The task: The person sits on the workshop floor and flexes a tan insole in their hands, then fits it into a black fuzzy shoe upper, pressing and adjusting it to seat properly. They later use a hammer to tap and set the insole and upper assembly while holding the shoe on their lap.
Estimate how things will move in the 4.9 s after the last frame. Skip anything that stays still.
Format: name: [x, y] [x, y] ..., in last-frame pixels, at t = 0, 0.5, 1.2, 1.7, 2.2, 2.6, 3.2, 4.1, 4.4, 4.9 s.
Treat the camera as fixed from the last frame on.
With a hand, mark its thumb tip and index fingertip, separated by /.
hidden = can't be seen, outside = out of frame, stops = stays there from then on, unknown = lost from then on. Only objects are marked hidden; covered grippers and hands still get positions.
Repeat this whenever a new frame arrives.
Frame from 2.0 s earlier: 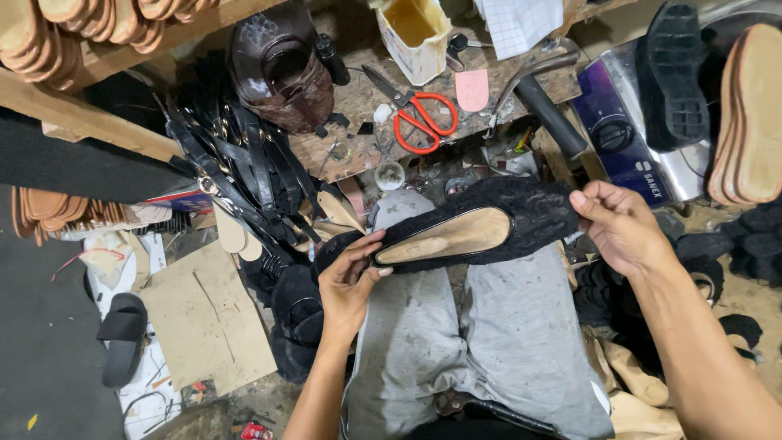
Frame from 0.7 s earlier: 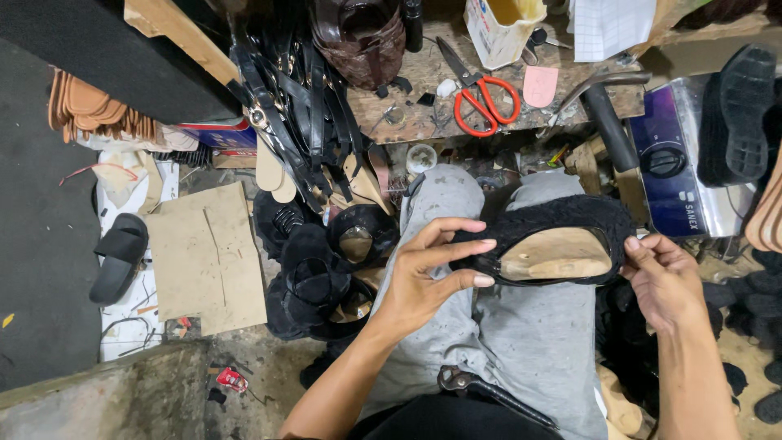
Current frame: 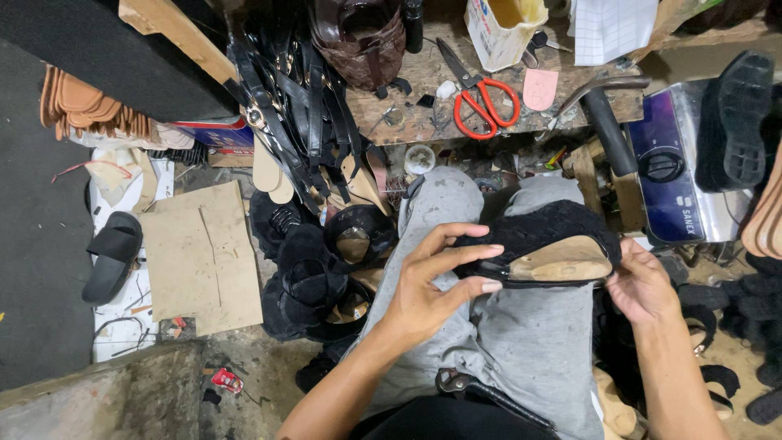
black fuzzy shoe on a wooden last with tan insole: [541, 248] [541, 250] [532, 242] [531, 244] [536, 245] [539, 250] [542, 246] [536, 241] [536, 249] [480, 169]
left hand: [491, 291]/[495, 250] [502, 300]/[496, 251] [451, 269]/[457, 237] [430, 263]/[441, 235] [446, 267]/[453, 241] [475, 294]/[477, 252] [454, 276]/[459, 240] [513, 302]/[515, 262] [622, 293]/[658, 254] [485, 145]/[473, 87]
right hand: [621, 243]/[619, 247] [613, 237]/[612, 241] [626, 246]/[620, 251] [630, 252]/[632, 260] [628, 249]/[626, 253] [617, 245]/[616, 252] [631, 249]/[629, 252] [647, 258]/[650, 264] [672, 268]/[667, 274] [513, 337]/[516, 330]

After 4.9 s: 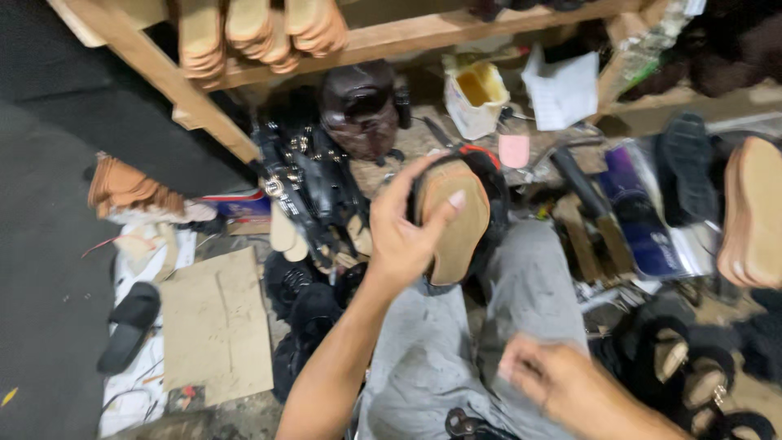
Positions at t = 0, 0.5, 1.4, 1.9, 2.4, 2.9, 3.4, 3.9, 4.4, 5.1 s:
black fuzzy shoe on a wooden last with tan insole: [458, 220] [420, 207] [487, 258] [467, 237] [454, 226] [448, 240] [482, 329] [486, 332] [478, 333] [497, 338]
black-handled metal lasting pliers: [477, 428] [469, 413] [577, 305] [515, 273] [483, 255] [471, 288] [546, 304] [583, 344] [492, 280] outside
left hand: [460, 202]/[446, 159] [416, 180]/[396, 136] [492, 263]/[501, 220] [469, 244]/[474, 197] [455, 236]/[453, 178] [434, 213]/[436, 174] [482, 259]/[470, 219] [489, 297]/[486, 260] [479, 290]/[475, 253] [481, 304]/[481, 251]
right hand: [515, 378]/[517, 372] [474, 413]/[472, 397] [561, 326]/[540, 294] [504, 296]/[516, 284] [478, 292]/[492, 273] [474, 313]/[481, 296] [541, 318]/[543, 322] [535, 330]/[526, 311] [504, 312]/[508, 302] [556, 357]/[528, 335]

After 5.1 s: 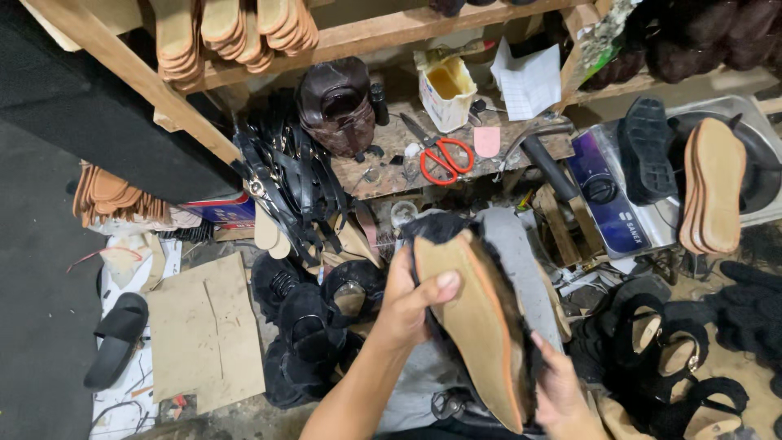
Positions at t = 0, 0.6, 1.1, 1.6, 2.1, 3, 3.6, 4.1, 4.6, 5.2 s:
black fuzzy shoe on a wooden last with tan insole: [474, 318] [473, 242] [432, 230] [436, 231] [437, 236] [441, 271] [484, 402] [499, 414] [501, 413] [476, 384]
left hand: [451, 280]/[451, 232] [475, 270]/[450, 221] [406, 217]/[417, 205] [408, 220]/[418, 208] [425, 233]/[423, 214] [439, 295]/[426, 254] outside/[448, 352] [454, 379]/[449, 373] [452, 360]/[445, 367] [438, 342]/[436, 333]
right hand: [534, 335]/[508, 317] [518, 334]/[526, 275] [523, 315]/[512, 286] [503, 319]/[505, 291] [464, 326]/[491, 295] [477, 397]/[493, 348] [527, 361]/[517, 338] [548, 383]/[557, 378] [550, 365]/[560, 366] [518, 343]/[529, 347]

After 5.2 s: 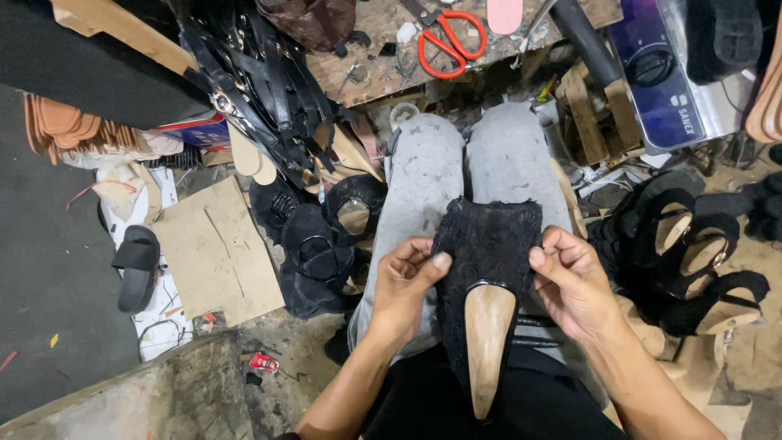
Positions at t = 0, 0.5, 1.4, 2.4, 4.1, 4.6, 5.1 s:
black fuzzy shoe on a wooden last with tan insole: [487, 299] [487, 300] [486, 300] [484, 302] [487, 367] [485, 338] [506, 300]
left hand: [445, 260]/[442, 250] [445, 259]/[439, 262] [444, 257]/[442, 254] [441, 253]/[440, 262] [447, 424]/[429, 423] [425, 374]/[429, 376] [461, 270]/[460, 270]
right hand: [534, 255]/[547, 258] [535, 256]/[550, 255] [533, 254]/[548, 258] [530, 254]/[543, 260] [579, 425]/[592, 418] [518, 338]/[516, 339] [542, 293]/[540, 250]

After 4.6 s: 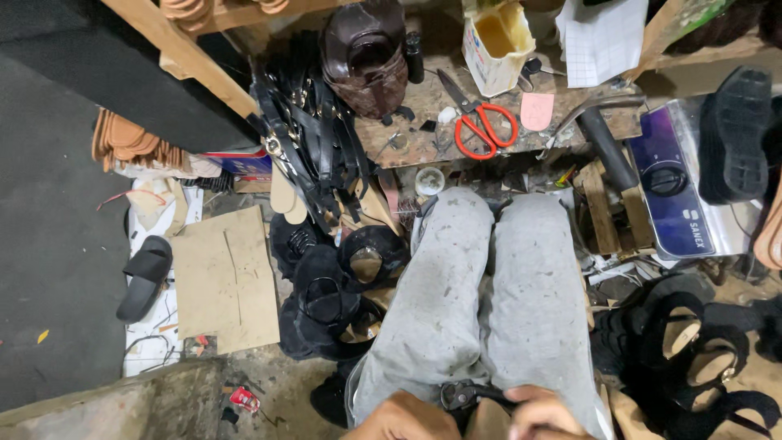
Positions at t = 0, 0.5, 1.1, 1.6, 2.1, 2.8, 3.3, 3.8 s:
black fuzzy shoe on a wooden last with tan insole: [486, 420] [514, 387] outside [563, 404] [466, 283] [464, 289] [527, 221] [540, 239]
black-handled metal lasting pliers: [477, 395] [477, 395] [477, 395] [477, 395] [477, 395] [477, 395] [492, 395] [682, 242]
left hand: outside [471, 346]/[470, 346] outside [525, 437]/[515, 388] [452, 288]/[435, 240] [454, 245]/[448, 204] [557, 214]/[555, 151] [568, 250]/[573, 200]
right hand: [518, 426]/[515, 426] [552, 388]/[552, 343] outside/[619, 365] [689, 374]/[607, 280] [525, 344]/[552, 284] [501, 370]/[490, 352] [492, 399]/[496, 372] [601, 259]/[644, 264]

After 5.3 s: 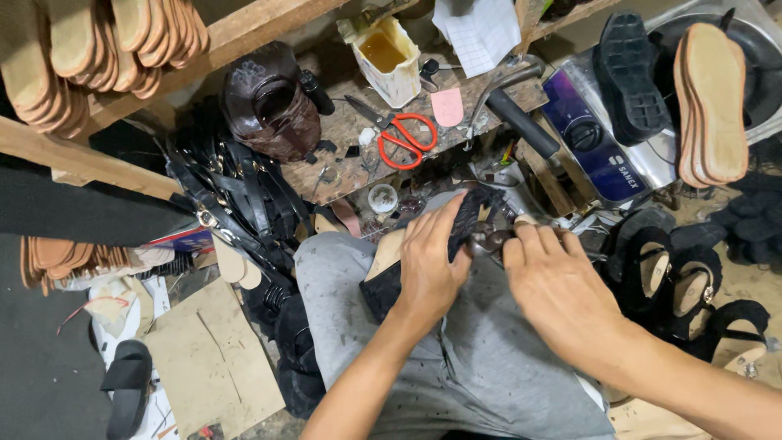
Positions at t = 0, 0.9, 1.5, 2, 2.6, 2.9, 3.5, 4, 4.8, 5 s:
black fuzzy shoe on a wooden last with tan insole: [422, 254] [426, 252] [446, 243] [444, 253] [443, 256] [455, 252] [464, 266] [462, 274] [457, 277] [444, 283]
black-handled metal lasting pliers: [501, 236] [481, 228] [543, 202] [549, 198] [518, 251] [522, 243] [521, 249] [522, 252] [501, 328] hidden
left hand: [466, 242]/[460, 193] [452, 227]/[449, 189] [464, 229]/[462, 187] [467, 238]/[465, 199] [464, 239]/[463, 199] [469, 232]/[471, 195] [475, 228]/[480, 198] [476, 231]/[484, 205] [467, 228]/[475, 194] [431, 224]/[438, 188]
right hand: [528, 277]/[518, 252] [528, 256]/[521, 238] [497, 236]/[516, 216] [506, 233]/[518, 219] [526, 271]/[522, 251] [543, 270]/[535, 252] [530, 270]/[529, 254] [526, 277]/[527, 266] [490, 344]/[498, 320] [521, 239]/[514, 237]

